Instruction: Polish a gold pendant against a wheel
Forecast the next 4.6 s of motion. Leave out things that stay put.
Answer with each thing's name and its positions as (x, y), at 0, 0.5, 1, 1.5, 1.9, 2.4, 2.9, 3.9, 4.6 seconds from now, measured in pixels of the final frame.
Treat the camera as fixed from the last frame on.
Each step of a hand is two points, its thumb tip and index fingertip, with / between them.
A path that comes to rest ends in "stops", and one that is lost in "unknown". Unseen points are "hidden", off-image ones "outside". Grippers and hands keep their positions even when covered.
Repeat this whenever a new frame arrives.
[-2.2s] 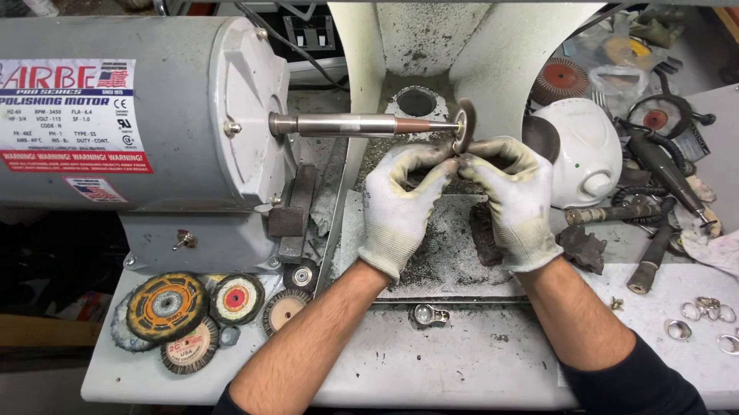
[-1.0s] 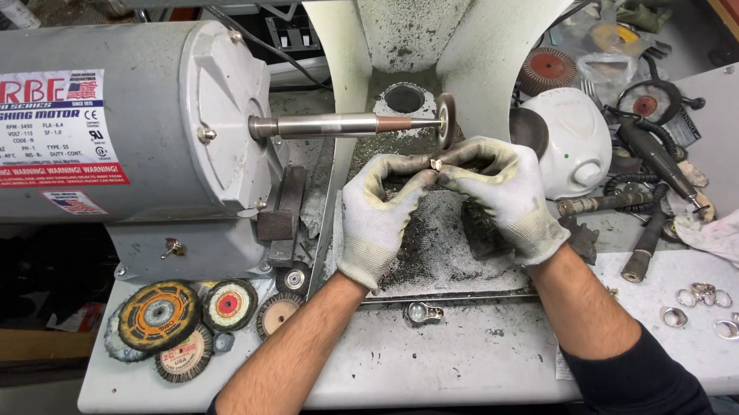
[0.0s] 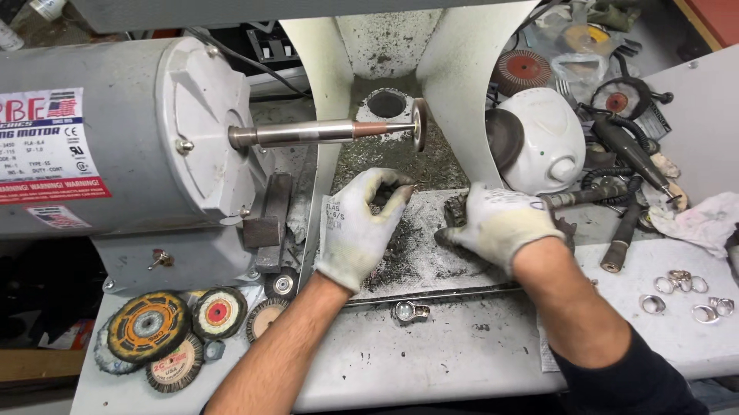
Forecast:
small gold pendant: (412, 188) (414, 203) (417, 222) (405, 185) (415, 195) (409, 175) (422, 152) (419, 158) (418, 160)
dark polishing compound block: (457, 216) (416, 191) (420, 182) (446, 219) (449, 230) stops
left hand: (408, 188)/(408, 180) (395, 203)/(387, 201) (414, 218)/(407, 212) (397, 189)/(392, 186) (401, 194)/(408, 185) (398, 182)/(394, 171) (415, 168)/(409, 152) (415, 176)/(405, 150) (414, 174)/(403, 149)
right hand: (442, 229)/(480, 205) (406, 188)/(420, 157) (414, 183)/(423, 144) (423, 215)/(450, 188) (420, 192)/(417, 193) (405, 187)/(411, 176) (423, 152)/(428, 147) (427, 148)/(424, 139) (420, 150)/(420, 141)

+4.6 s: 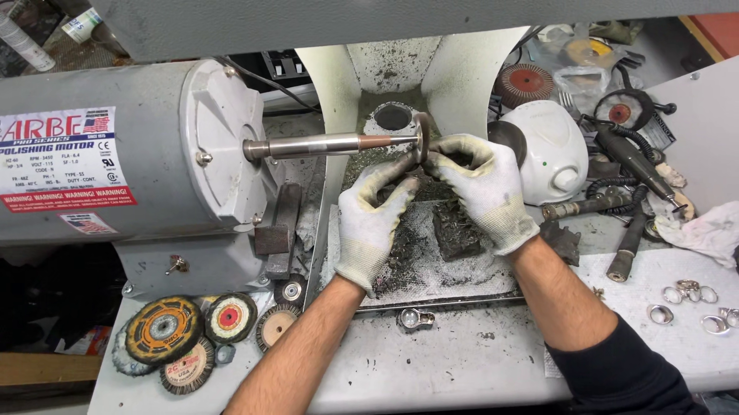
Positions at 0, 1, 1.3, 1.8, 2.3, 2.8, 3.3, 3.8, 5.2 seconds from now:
left hand: (418, 181)/(407, 157) (414, 190)/(409, 168) (416, 192)/(411, 174) (418, 193)/(412, 177) (410, 183)/(400, 174) (414, 177)/(404, 180) (415, 172)/(405, 177) (412, 172)/(405, 171) (415, 190)/(406, 186)
right hand: (424, 158)/(424, 149) (428, 172)/(428, 163) (425, 177)/(432, 169) (426, 178)/(433, 170) (415, 183)/(415, 174) (425, 173)/(424, 167) (424, 168)/(421, 162) (427, 168)/(425, 162) (418, 175)/(422, 172)

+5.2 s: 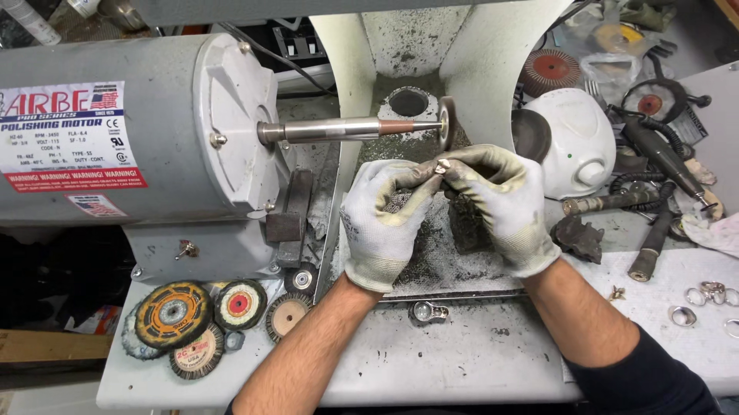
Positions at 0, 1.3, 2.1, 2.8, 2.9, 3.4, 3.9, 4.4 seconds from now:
small gold pendant: (442, 166) (433, 162) (434, 150) (437, 153) (440, 152) (438, 153) (449, 154) (438, 156)
left hand: (438, 178)/(429, 174) (421, 160)/(418, 151) (424, 151)/(424, 148) (432, 150)/(429, 150) (435, 149)/(432, 149) (430, 151)/(427, 149) (438, 154)/(434, 149) (429, 156)/(424, 153)
right hand: (439, 163)/(443, 160) (436, 166)/(447, 154) (443, 154)/(454, 144) (451, 148)/(455, 145) (453, 147)/(457, 145) (454, 149)/(459, 145) (460, 154)/(465, 151) (450, 154)/(456, 150)

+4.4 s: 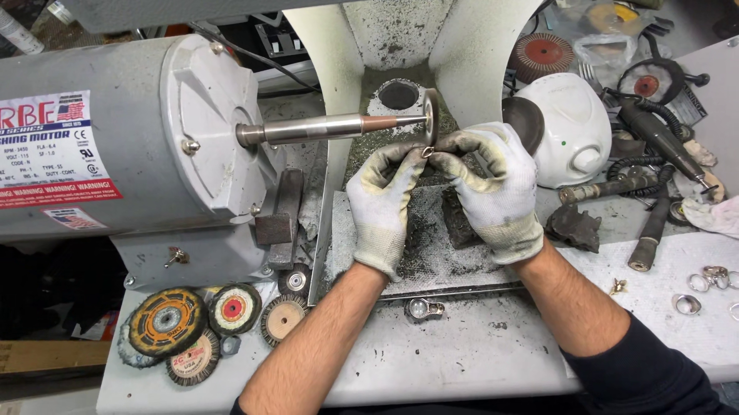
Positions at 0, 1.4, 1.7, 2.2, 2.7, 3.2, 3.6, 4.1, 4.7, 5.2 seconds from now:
small gold pendant: (427, 152) (435, 146) (436, 151) (434, 148) (439, 151) (435, 148) (443, 168) (439, 169) (435, 150) (435, 152)
left hand: (420, 153)/(414, 150) (429, 144)/(421, 143) (430, 152)/(420, 148) (428, 145)/(420, 144) (435, 152)/(423, 150) (428, 144)/(420, 146) (436, 168)/(426, 159) (436, 167)/(426, 164) (428, 146)/(419, 145) (429, 149)/(419, 147)
right hand: (439, 150)/(446, 145) (445, 146)/(447, 137) (441, 153)/(447, 142) (443, 151)/(446, 140) (444, 153)/(449, 143) (441, 150)/(444, 140) (441, 169)/(452, 161) (440, 167)/(447, 159) (444, 153)/(443, 140) (444, 154)/(445, 141)

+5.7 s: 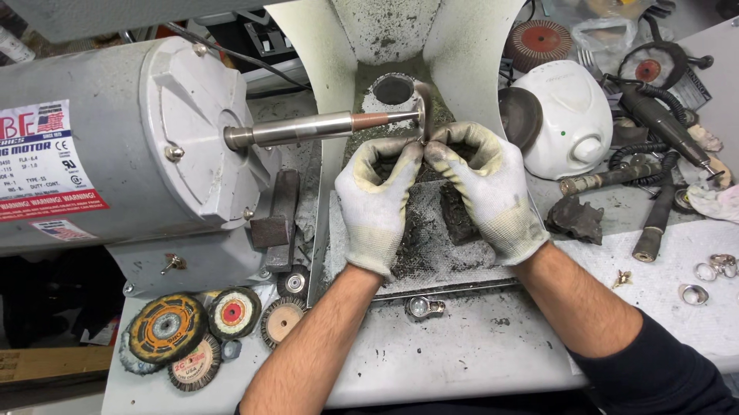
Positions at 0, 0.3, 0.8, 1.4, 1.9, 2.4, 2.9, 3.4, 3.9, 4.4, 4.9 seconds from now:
small gold pendant: (424, 145) (425, 145) (424, 144) (417, 163) (419, 165) (415, 168) (418, 157) (416, 150) (424, 146) stops
left hand: (416, 143)/(406, 140) (417, 140)/(408, 139) (414, 145)/(405, 144) (415, 161)/(406, 154) (414, 164)/(407, 157) (409, 162)/(396, 156) (416, 162)/(404, 153) (413, 158)/(399, 151) (420, 151)/(405, 147) (417, 153)/(402, 148) (418, 146)/(404, 140)
right hand: (431, 148)/(431, 136) (432, 143)/(433, 134) (429, 149)/(433, 137) (421, 173)/(434, 160) (423, 163)/(431, 149) (418, 172)/(424, 153) (419, 162)/(428, 148) (420, 155)/(429, 143) (426, 145)/(435, 133) (424, 154)/(432, 144) (425, 152)/(434, 143)

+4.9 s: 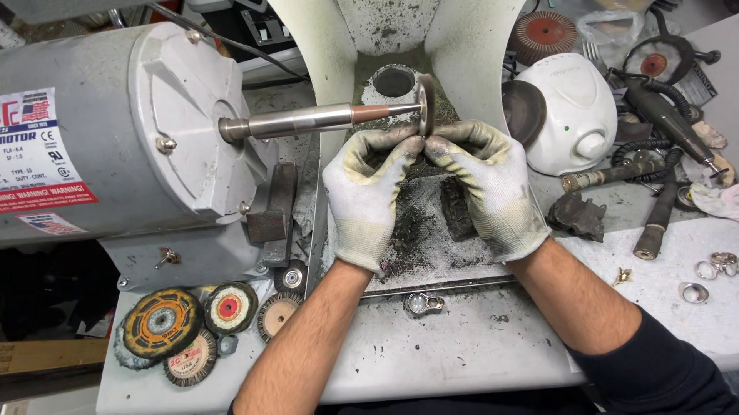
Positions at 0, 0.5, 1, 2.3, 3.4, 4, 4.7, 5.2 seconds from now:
left hand: (419, 139)/(405, 133) (420, 135)/(406, 130) (417, 136)/(406, 130) (414, 136)/(404, 128) (412, 153)/(401, 143) (413, 143)/(404, 134) (411, 153)/(404, 142) (413, 144)/(402, 136)

